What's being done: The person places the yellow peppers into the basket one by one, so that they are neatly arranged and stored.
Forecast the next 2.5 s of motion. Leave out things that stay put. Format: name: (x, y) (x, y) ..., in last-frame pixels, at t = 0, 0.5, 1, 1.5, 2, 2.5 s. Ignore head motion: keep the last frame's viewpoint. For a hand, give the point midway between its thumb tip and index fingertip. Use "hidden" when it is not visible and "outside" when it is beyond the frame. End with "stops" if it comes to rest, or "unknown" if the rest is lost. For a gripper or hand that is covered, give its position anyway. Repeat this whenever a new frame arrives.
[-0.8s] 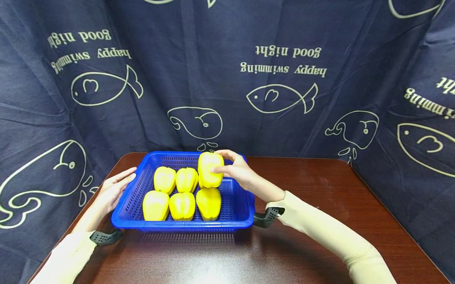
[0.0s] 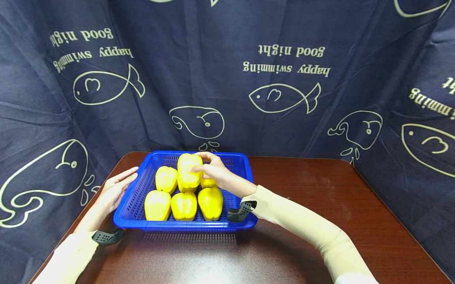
yellow bell pepper: (190, 170) (182, 173) (177, 176) stops
right hand: (191, 163) (182, 166) (177, 169) (176, 170) (177, 171) (180, 169)

